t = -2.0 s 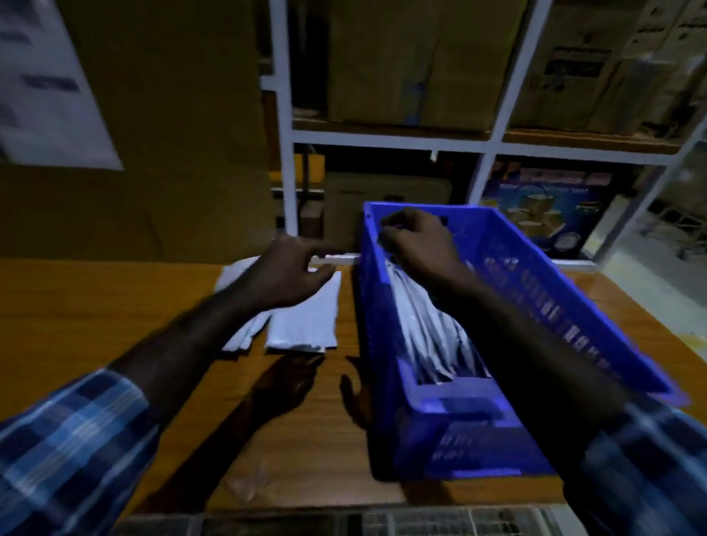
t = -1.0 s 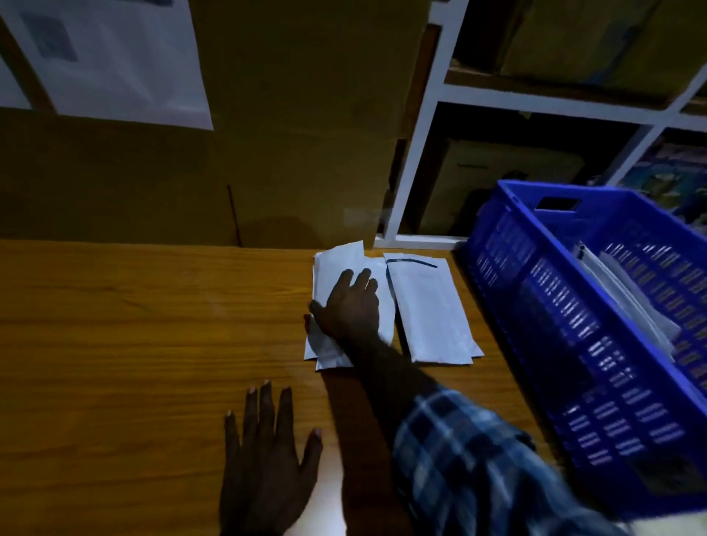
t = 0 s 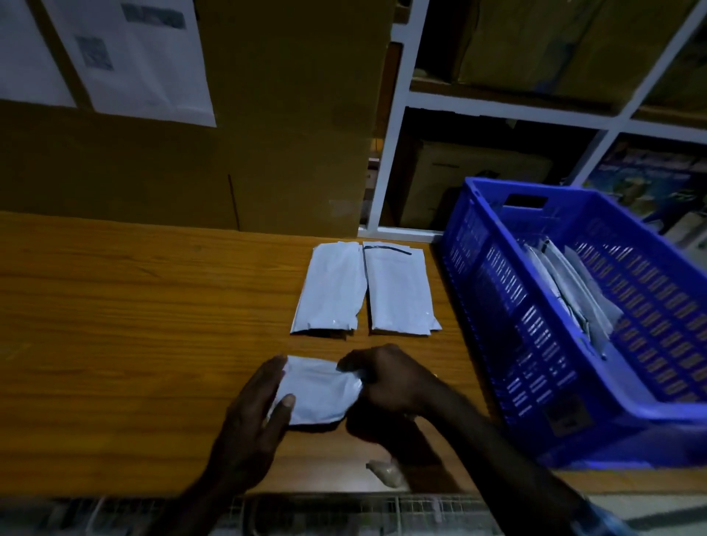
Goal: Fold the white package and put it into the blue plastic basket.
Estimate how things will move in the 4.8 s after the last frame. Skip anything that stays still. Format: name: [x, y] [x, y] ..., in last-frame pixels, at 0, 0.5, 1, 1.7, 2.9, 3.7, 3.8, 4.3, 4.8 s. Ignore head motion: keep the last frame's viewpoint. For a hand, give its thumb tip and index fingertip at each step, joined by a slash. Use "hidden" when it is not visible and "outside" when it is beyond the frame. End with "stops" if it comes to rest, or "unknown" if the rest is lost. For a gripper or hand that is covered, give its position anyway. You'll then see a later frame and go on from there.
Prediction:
white plastic mailer package: [324, 390] [356, 392] [351, 390] stops
left hand: [294, 394]/[287, 354] [300, 400]/[298, 370] [295, 396]/[296, 374] [315, 379]/[318, 358] [344, 384]/[341, 369] [330, 375]/[335, 352] [320, 378]/[326, 360] [324, 383]/[329, 361] [300, 373]/[296, 337]
right hand: [357, 385]/[339, 368] [318, 420]/[320, 375] [311, 409]/[312, 370] [330, 388]/[339, 361] [369, 380]/[380, 359] [354, 377]/[363, 350] [340, 383]/[347, 357] [337, 384]/[344, 357] [385, 386]/[398, 353]

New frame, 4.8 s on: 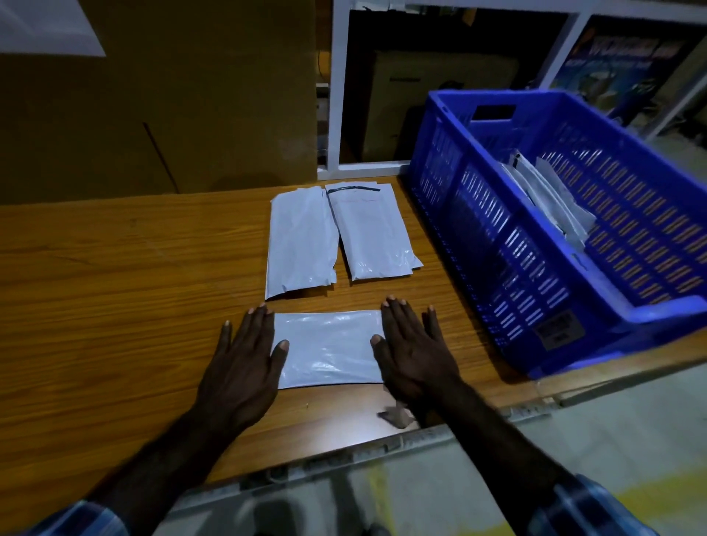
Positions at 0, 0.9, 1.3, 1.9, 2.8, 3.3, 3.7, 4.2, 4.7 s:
white plastic mailer package: [337, 348] [333, 349] [328, 350] [312, 309] [319, 356] [317, 356] [310, 357] [311, 358] [315, 359]
left hand: [285, 342]/[273, 304] [278, 348]/[264, 310] [310, 355]/[295, 317] [254, 326]/[266, 302] [264, 372]/[259, 338] [268, 363]/[261, 326] [292, 367]/[291, 332] [300, 361]/[297, 335] [314, 363]/[310, 338]
right hand: [377, 335]/[384, 299] [381, 331]/[392, 302] [358, 359]/[362, 310] [371, 311]/[365, 295] [286, 366]/[286, 334] [288, 363]/[289, 326] [308, 364]/[313, 329] [315, 347]/[325, 322] [330, 360]/[334, 326]

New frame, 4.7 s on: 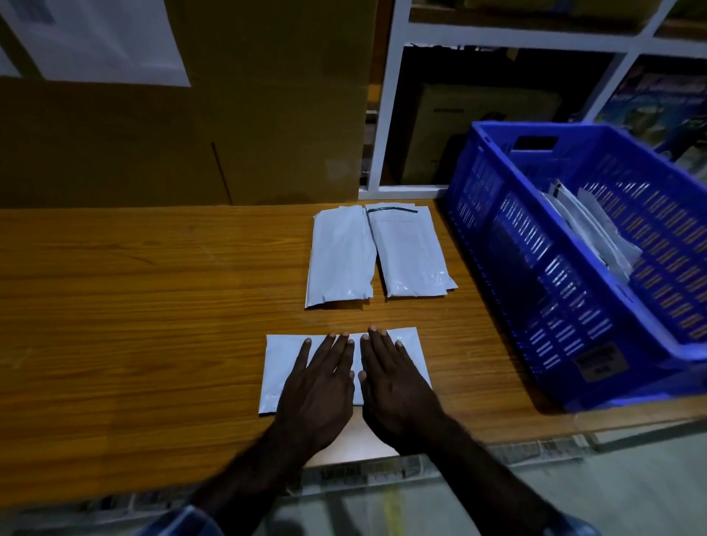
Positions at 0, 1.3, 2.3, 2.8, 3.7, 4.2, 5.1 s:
left hand: [348, 373]/[345, 348] [328, 359]/[324, 331] [314, 350]/[313, 336] [312, 358]/[307, 325] [326, 368]/[325, 337] [282, 378]/[271, 335] [310, 402]/[308, 362]
right hand: [364, 371]/[369, 339] [342, 367]/[348, 335] [326, 360]/[328, 334] [335, 359]/[340, 327] [341, 374]/[348, 341] [387, 366]/[398, 328] [363, 394]/[363, 372]

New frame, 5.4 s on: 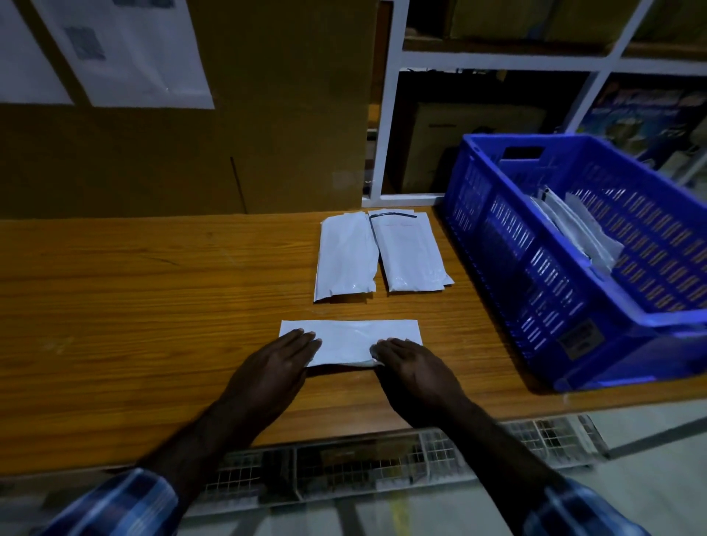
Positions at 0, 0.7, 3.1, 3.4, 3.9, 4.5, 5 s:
white plastic mailer package: [349, 343] [406, 258] [602, 237] [602, 227] stops
left hand: [297, 380]/[317, 343] [334, 277]/[355, 243] [584, 203]/[591, 196] [604, 188]/[604, 188] [601, 149]/[592, 138] [340, 311]/[334, 290] [304, 334]/[288, 328]
right hand: [378, 367]/[375, 352] [481, 273]/[453, 245] [612, 248]/[610, 240] [629, 217]/[629, 203] [646, 142]/[635, 137] [407, 238]/[407, 226] [327, 259]/[357, 247]

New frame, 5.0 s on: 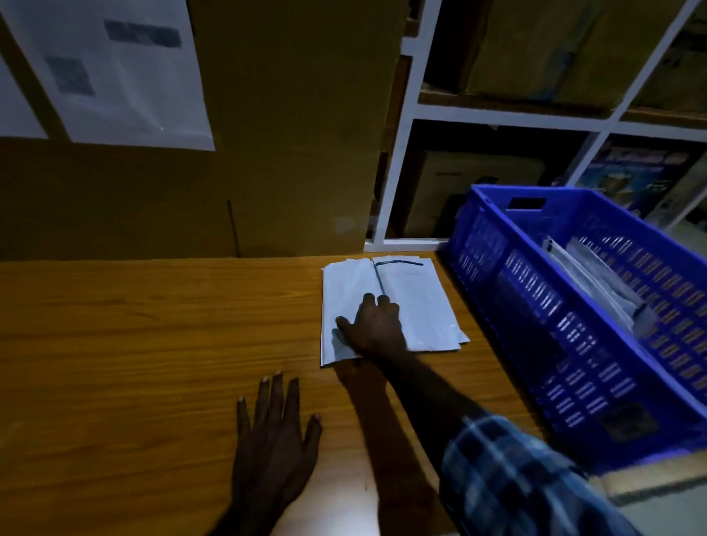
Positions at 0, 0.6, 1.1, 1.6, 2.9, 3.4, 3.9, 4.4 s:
white plastic mailer package: [348, 304] [349, 267] [332, 412] [355, 411] [361, 420] [354, 422] stops
left hand: [313, 410]/[290, 397] [313, 412]/[291, 391] [291, 414]/[271, 377] [301, 437]/[293, 405] [327, 425]/[324, 392] [331, 427]/[328, 394] [343, 426]/[337, 395] [349, 423]/[339, 395]
right hand: [336, 318]/[367, 301] [360, 293]/[365, 281] [390, 437]/[367, 409] [320, 456]/[316, 412] [347, 449]/[346, 394] [349, 426]/[347, 399] [361, 448]/[364, 401] [365, 431]/[365, 388]

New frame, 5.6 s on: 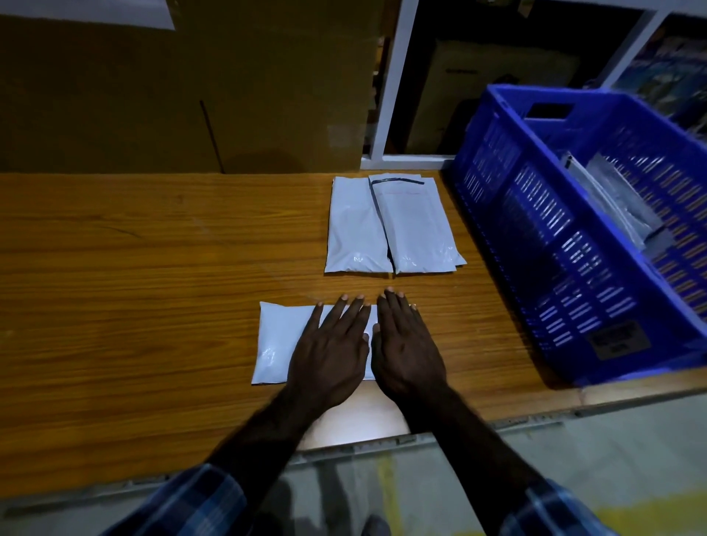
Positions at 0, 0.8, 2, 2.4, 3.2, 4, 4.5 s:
white plastic mailer package: [337, 343] [344, 342] [345, 343] [341, 343] [330, 343] [328, 300] [342, 344]
left hand: [363, 336]/[361, 311] [298, 332]/[295, 299] [309, 330]/[298, 300] [332, 338]/[326, 309] [304, 333]/[293, 311] [265, 324]/[278, 306] [287, 359]/[279, 320]
right hand: [379, 328]/[385, 299] [324, 337]/[326, 310] [382, 322]/[390, 289] [343, 337]/[347, 307] [365, 345]/[372, 297] [386, 312]/[380, 294] [317, 356]/[315, 327]

